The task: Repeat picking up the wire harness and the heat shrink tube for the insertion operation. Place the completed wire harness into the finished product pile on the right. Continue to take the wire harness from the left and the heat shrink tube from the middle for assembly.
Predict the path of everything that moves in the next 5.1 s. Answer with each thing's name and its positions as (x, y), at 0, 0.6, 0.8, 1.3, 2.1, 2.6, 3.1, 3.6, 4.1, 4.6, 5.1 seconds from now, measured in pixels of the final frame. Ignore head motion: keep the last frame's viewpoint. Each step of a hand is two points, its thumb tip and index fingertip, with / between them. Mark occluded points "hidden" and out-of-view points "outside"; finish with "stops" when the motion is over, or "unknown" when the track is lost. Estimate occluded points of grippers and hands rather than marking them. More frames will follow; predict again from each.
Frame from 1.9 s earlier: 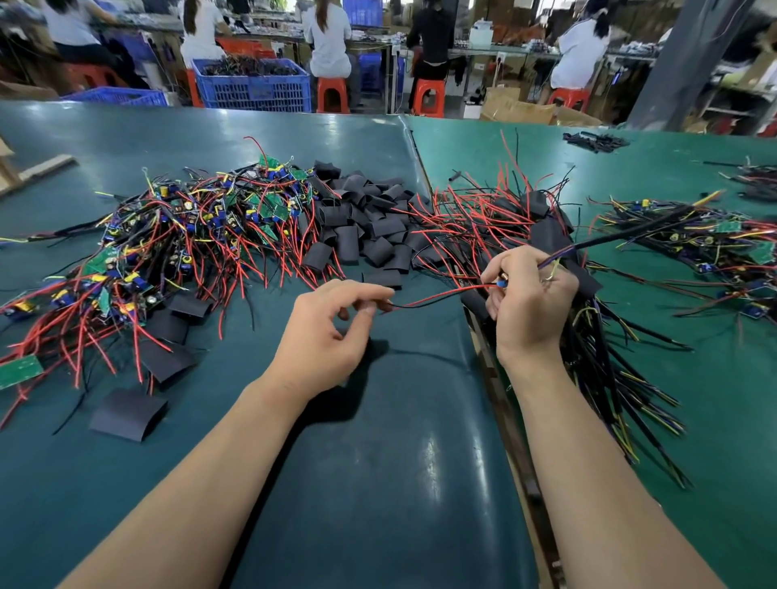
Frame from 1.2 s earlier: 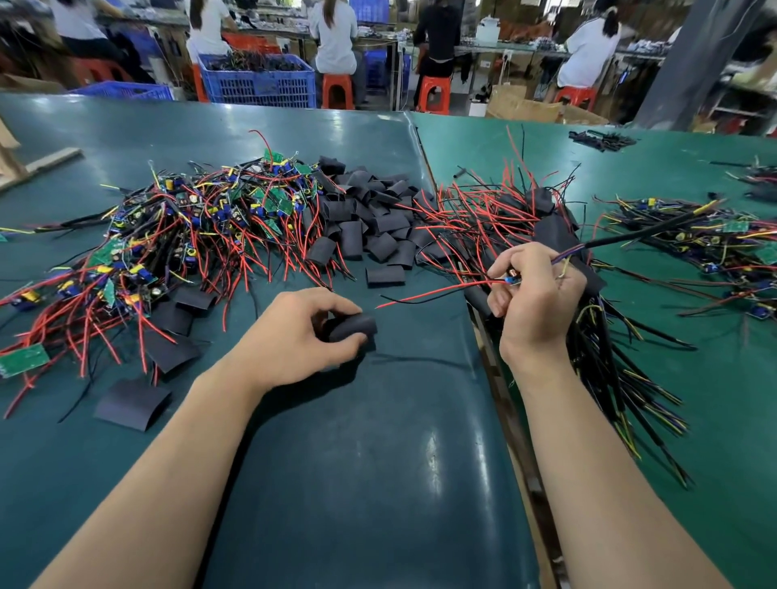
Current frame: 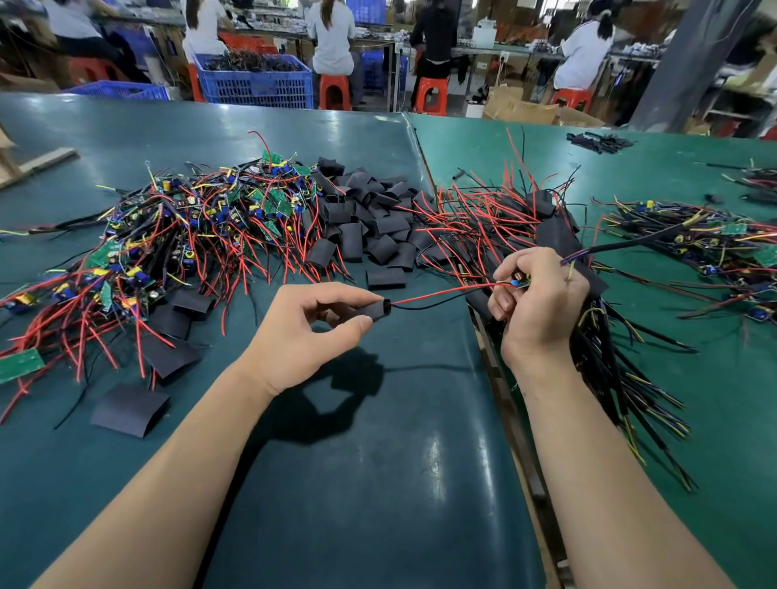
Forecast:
wire harness with circuit board: (522, 281) (435, 280) (417, 289) (406, 292) (397, 285) (389, 291) (388, 293) (536, 217) (491, 252) stops
black heat shrink tube: (369, 311) (384, 315) (375, 310) (379, 306) (375, 294) (380, 292) (378, 294) (533, 214) (489, 250) stops
left hand: (372, 321)/(382, 301) (390, 333)/(392, 293) (384, 325)/(385, 287) (388, 319)/(391, 285) (384, 306)/(385, 274) (389, 307)/(387, 272) (380, 306)/(385, 273) (366, 282)/(363, 253) (340, 288)/(336, 276) (243, 291)/(229, 292) (286, 264)/(286, 269)
right hand: (515, 266)/(501, 280) (431, 266)/(435, 269) (414, 276)/(420, 272) (406, 286)/(420, 276) (407, 281)/(405, 271) (418, 266)/(397, 266) (403, 282)/(393, 281) (522, 236)/(524, 237) (478, 260)/(473, 256) (432, 275)/(420, 281) (420, 283)/(410, 293)

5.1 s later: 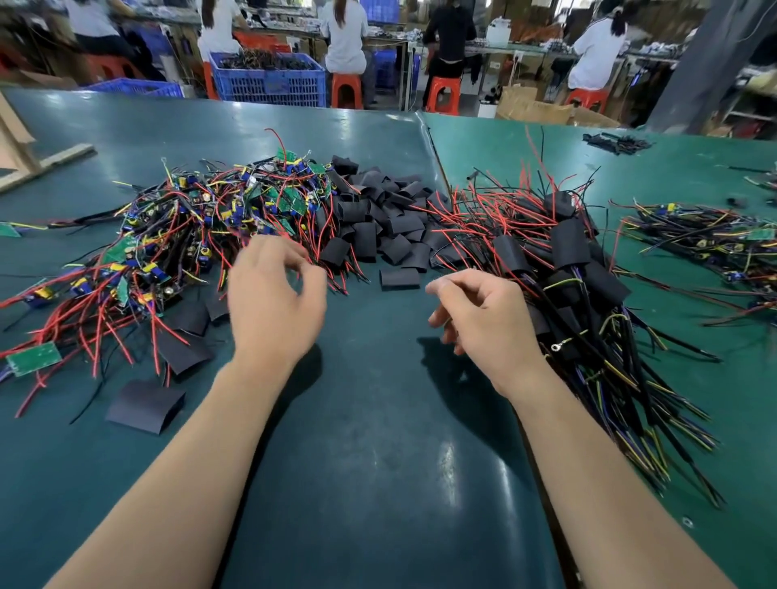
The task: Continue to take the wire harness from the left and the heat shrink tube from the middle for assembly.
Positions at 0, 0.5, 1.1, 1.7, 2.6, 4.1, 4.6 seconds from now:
wire harness with circuit board: (273, 249) (416, 330) (491, 244) (566, 234) (570, 231) (577, 272) (557, 281)
black heat shrink tube: (399, 278) (399, 278) (401, 277) (417, 310) (402, 314) (395, 281) (389, 274)
left hand: (302, 263)/(302, 268) (437, 333)/(434, 335) (417, 326)/(395, 274) (429, 332)/(411, 311) (402, 320)/(398, 300) (397, 296)/(385, 274) (390, 291)/(379, 270)
right hand: (437, 284)/(427, 295) (409, 333)/(389, 324) (541, 232)/(521, 251) (564, 233)/(569, 225) (590, 221)/(608, 197) (571, 265)/(565, 266) (549, 269)/(538, 279)

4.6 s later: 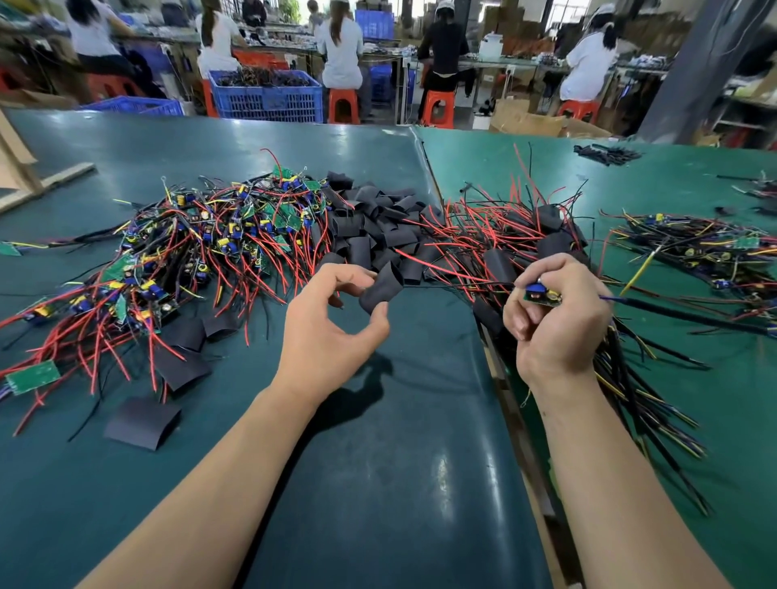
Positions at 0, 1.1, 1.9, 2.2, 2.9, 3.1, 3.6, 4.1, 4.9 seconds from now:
wire harness with circuit board: (541, 294) (548, 304) (553, 301) (550, 300) (548, 302) (547, 301) (457, 291) (437, 295) (431, 298)
black heat shrink tube: (380, 289) (380, 288) (382, 289) (386, 292) (387, 300) (387, 298) (404, 308) (406, 313) (401, 306)
left hand: (382, 306)/(370, 286) (381, 305)/(369, 286) (384, 305)/(372, 286) (386, 310)/(376, 290) (382, 318)/(383, 293) (382, 319)/(383, 294) (398, 331)/(398, 301) (399, 327)/(401, 305) (394, 324)/(389, 300)
right hand: (535, 282)/(523, 292) (540, 289)/(524, 302) (546, 286)/(532, 297) (544, 285)/(534, 298) (539, 287)/(529, 302) (541, 288)/(530, 304) (448, 281)/(457, 284) (444, 280)/(438, 285) (438, 296)/(443, 299)

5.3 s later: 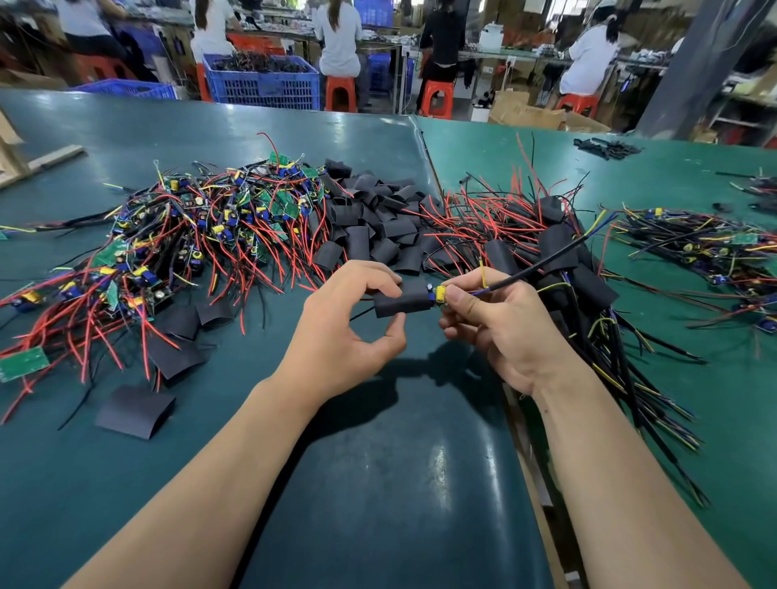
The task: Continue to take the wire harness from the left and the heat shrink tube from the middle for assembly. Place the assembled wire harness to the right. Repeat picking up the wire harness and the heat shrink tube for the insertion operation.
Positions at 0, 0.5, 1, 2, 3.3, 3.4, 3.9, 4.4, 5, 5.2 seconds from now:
wire harness with circuit board: (436, 294) (417, 299) (413, 294) (520, 267) (520, 267) (520, 267) (520, 267) (520, 267) hidden hidden
black heat shrink tube: (403, 299) (405, 299) (405, 295) (518, 264) (518, 264) (518, 264) (518, 264) (518, 264) hidden hidden
wire harness with circuit board: hidden hidden hidden hidden hidden hidden (326, 243) (424, 284) (473, 269) (479, 264)
black heat shrink tube: (328, 256) (328, 256) (328, 256) (328, 256) (328, 256) (328, 256) hidden hidden (369, 302) (367, 317)
left hand: (394, 316)/(392, 292) (399, 317)/(398, 291) (400, 311)/(394, 286) (365, 284)/(364, 279) (286, 281)/(289, 289) (284, 277)/(291, 281) (355, 291)/(360, 275) (403, 311)/(403, 320) (388, 312)/(369, 284) (386, 316)/(379, 305)
right hand: (442, 293)/(446, 293) (431, 290)/(432, 288) (437, 262)/(408, 271) (472, 265)/(456, 275) (403, 309)/(406, 337) (403, 309)/(407, 337) (395, 315)/(396, 303) (415, 293)/(407, 280) (493, 253)/(473, 263) (456, 256)/(474, 255)

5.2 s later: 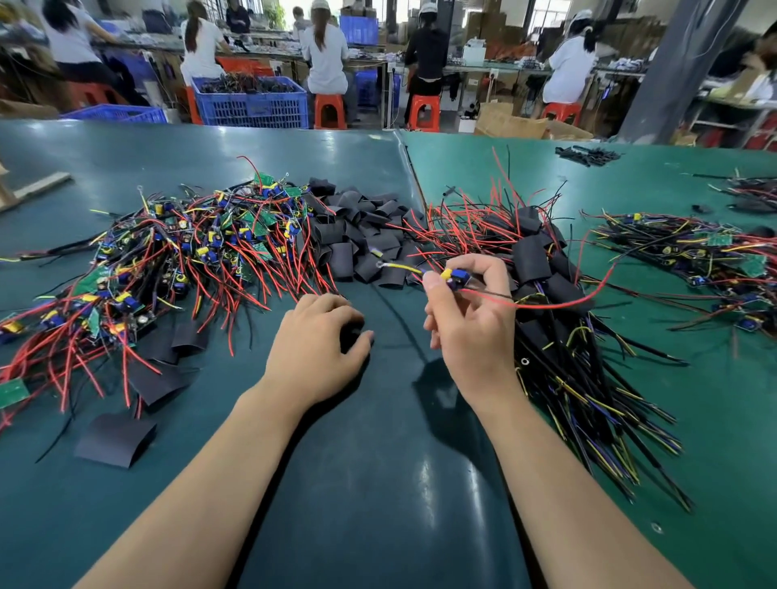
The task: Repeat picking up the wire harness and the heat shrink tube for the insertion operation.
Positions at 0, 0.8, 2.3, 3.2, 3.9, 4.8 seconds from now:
wire harness with circuit board: (455, 278) (501, 261) (467, 279) (455, 295) (453, 302) (438, 292)
black heat shrink tube: (350, 334) (348, 342) (342, 300) (348, 312) (345, 308) (371, 314)
left hand: (370, 331)/(363, 320) (357, 349)/(361, 322) (345, 317)/(347, 284) (348, 325)/(355, 289) (344, 323)/(350, 287) (371, 325)/(376, 289)
right hand: (432, 271)/(449, 270) (492, 256)/(495, 239) (479, 247)/(448, 258) (457, 260)/(434, 283) (457, 269)/(438, 297) (441, 265)/(406, 285)

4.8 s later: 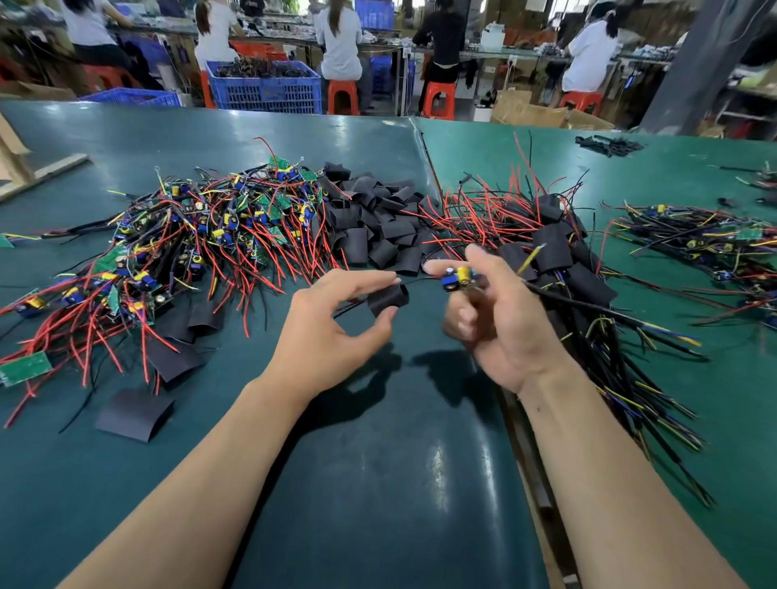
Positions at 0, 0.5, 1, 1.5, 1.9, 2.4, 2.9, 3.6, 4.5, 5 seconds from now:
wire harness with circuit board: (458, 278) (425, 295) (424, 294) (422, 293) (419, 298) (409, 300) (412, 299) (412, 305) (418, 317) (419, 304)
black heat shrink tube: (387, 299) (382, 331) (387, 301) (398, 301) (395, 303) (387, 314) (388, 311) (399, 312) (412, 322) (414, 306)
left hand: (387, 310)/(394, 273) (396, 337)/(398, 303) (398, 313)/(404, 285) (394, 312)/(394, 286) (396, 317)/(396, 274) (396, 327)/(399, 280) (402, 323)/(397, 282) (417, 344)/(402, 269) (416, 333)/(417, 288) (410, 321)/(403, 286)
right hand: (462, 251)/(426, 270) (431, 280)/(426, 288) (436, 283)/(433, 291) (429, 285)/(434, 293) (428, 293)/(431, 298) (417, 291)/(418, 297) (421, 288)/(419, 299) (420, 295)/(425, 293) (417, 283)/(413, 305) (430, 274)/(437, 289)

